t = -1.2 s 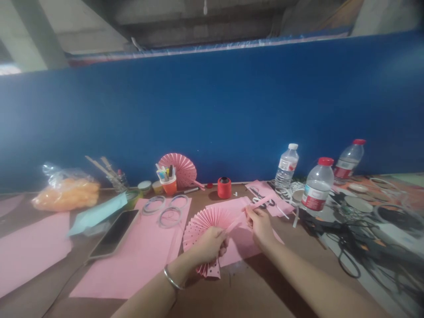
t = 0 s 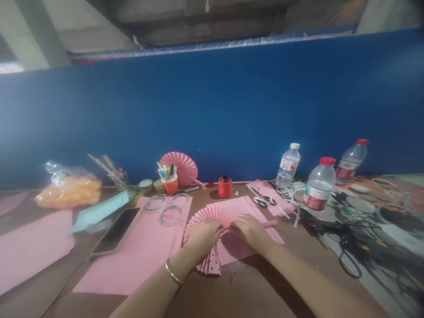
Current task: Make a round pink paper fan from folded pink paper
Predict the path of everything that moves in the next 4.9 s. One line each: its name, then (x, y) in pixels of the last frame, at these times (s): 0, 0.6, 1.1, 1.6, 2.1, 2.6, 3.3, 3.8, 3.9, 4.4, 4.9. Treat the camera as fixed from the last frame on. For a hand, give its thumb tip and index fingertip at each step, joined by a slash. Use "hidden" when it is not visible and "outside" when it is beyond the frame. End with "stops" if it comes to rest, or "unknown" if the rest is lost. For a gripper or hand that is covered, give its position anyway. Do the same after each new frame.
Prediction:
pink polka-dot pleated paper fan: (207, 230) (201, 243) (200, 243) (200, 243) (200, 242) (198, 248) (203, 243) (209, 228) stops
narrow pink paper handle stick: (260, 225) (255, 229) (252, 224) (252, 224) (252, 222) (253, 225) (251, 218) (278, 222) (282, 221) stops
thin roll of double-sided tape: (172, 216) (172, 216) (172, 216) (172, 216) (172, 216) (172, 216) (172, 216) (172, 216) (172, 216) (176, 199) (210, 187)
right hand: (231, 228)/(232, 231) (225, 233)/(224, 235) (226, 229)/(223, 231) (226, 228)/(223, 230) (224, 229)/(223, 231) (225, 230)/(225, 230) (230, 225)/(228, 227) (246, 212)/(239, 207) (249, 211)/(241, 203) (246, 210)/(239, 204) (223, 194)/(225, 176)

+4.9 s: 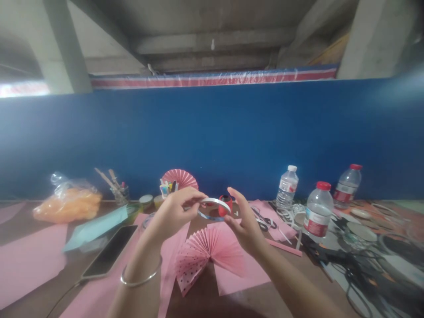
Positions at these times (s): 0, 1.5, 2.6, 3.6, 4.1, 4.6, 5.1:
thin roll of double-sided tape: (214, 208) (241, 197) (247, 195) (232, 203) (222, 213) (218, 216) (224, 214)
left hand: (199, 203)/(208, 199) (225, 216)/(226, 208) (171, 202)/(172, 199) (183, 203)/(182, 202) (210, 202)/(211, 197) (199, 197)/(201, 202) (192, 210)/(204, 197)
right hand: (225, 216)/(228, 198) (255, 198)/(252, 202) (258, 198)/(256, 201) (246, 202)/(242, 206) (234, 207)/(230, 213) (230, 209)/(227, 215) (234, 207)/(234, 211)

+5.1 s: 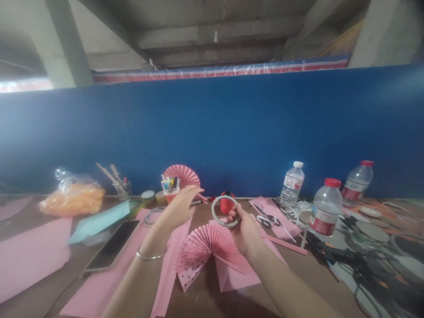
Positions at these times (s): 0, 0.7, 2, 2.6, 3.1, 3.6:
thin roll of double-sided tape: (226, 211) (214, 202) (224, 258) (224, 237) (224, 220) (220, 221)
left hand: (193, 207)/(206, 193) (206, 196)/(209, 197) (207, 253)/(205, 257) (208, 221)/(208, 224) (212, 217)/(215, 221) (215, 216)/(222, 219)
right hand: (237, 204)/(236, 208) (230, 202)/(223, 210) (243, 270)/(245, 269) (254, 224)/(259, 230) (220, 221)/(216, 216) (229, 221)/(224, 219)

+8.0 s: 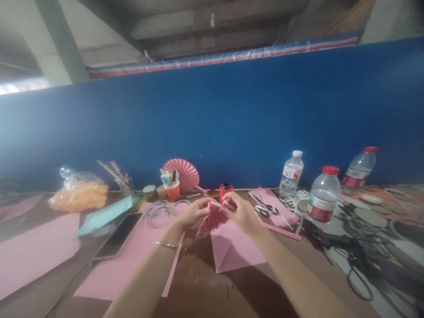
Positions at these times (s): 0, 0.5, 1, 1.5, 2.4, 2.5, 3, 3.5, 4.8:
pink polka-dot pleated paper fan: (213, 217) (217, 207) (221, 200) (220, 197) (221, 197) (222, 197) (224, 198) stops
left hand: (212, 209)/(218, 205) (210, 197)/(214, 192) (221, 197)/(224, 191) (218, 194)/(220, 191) (217, 199)/(225, 195) (217, 200)/(226, 195) (223, 202)/(228, 197) (225, 203)/(231, 198) (226, 205)/(233, 204)
right hand: (222, 208)/(224, 203) (221, 206)/(225, 202) (223, 203)/(227, 202) (223, 204)/(228, 200) (225, 202)/(229, 199) (226, 204)/(231, 194) (228, 200)/(234, 194) (228, 200)/(235, 194) (224, 202)/(232, 196)

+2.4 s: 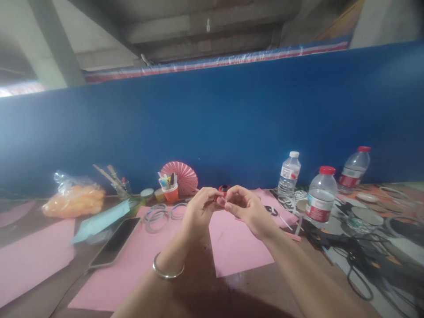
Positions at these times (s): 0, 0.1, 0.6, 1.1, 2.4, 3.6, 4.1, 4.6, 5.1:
left hand: (217, 202)/(224, 198) (216, 203)/(225, 197) (223, 205)/(228, 200) (225, 206)/(230, 201) (225, 208)/(232, 206) (221, 206)/(228, 201) (218, 206)/(225, 199) (218, 203)/(222, 198) (212, 198)/(214, 192)

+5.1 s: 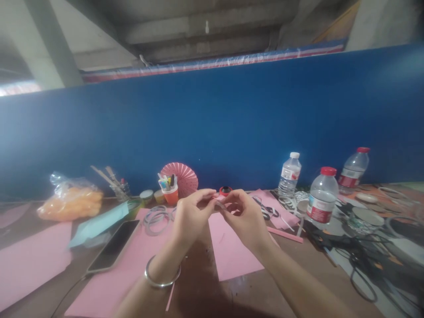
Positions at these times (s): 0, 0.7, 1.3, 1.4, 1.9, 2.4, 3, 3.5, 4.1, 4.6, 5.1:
pink polka-dot pleated paper fan: (218, 202) (220, 205) (215, 204) (216, 204) (216, 203) (215, 202) (214, 199) (210, 195) (210, 195) (220, 207) (226, 199)
left hand: (214, 200)/(216, 194) (217, 205)/(221, 196) (209, 197)/(208, 189) (209, 197)/(208, 188) (208, 195)/(204, 185) (206, 193)/(200, 183) (202, 190)/(196, 180) (192, 186)/(188, 178) (192, 186)/(189, 181) (213, 210)/(219, 210) (226, 202)/(226, 208)
right hand: (222, 207)/(226, 201) (222, 208)/(230, 217) (225, 207)/(231, 217) (225, 207)/(231, 217) (227, 209)/(232, 216) (228, 207)/(231, 212) (228, 204)/(232, 207) (229, 202)/(231, 191) (231, 203)/(225, 189) (229, 198)/(228, 193) (226, 202)/(226, 200)

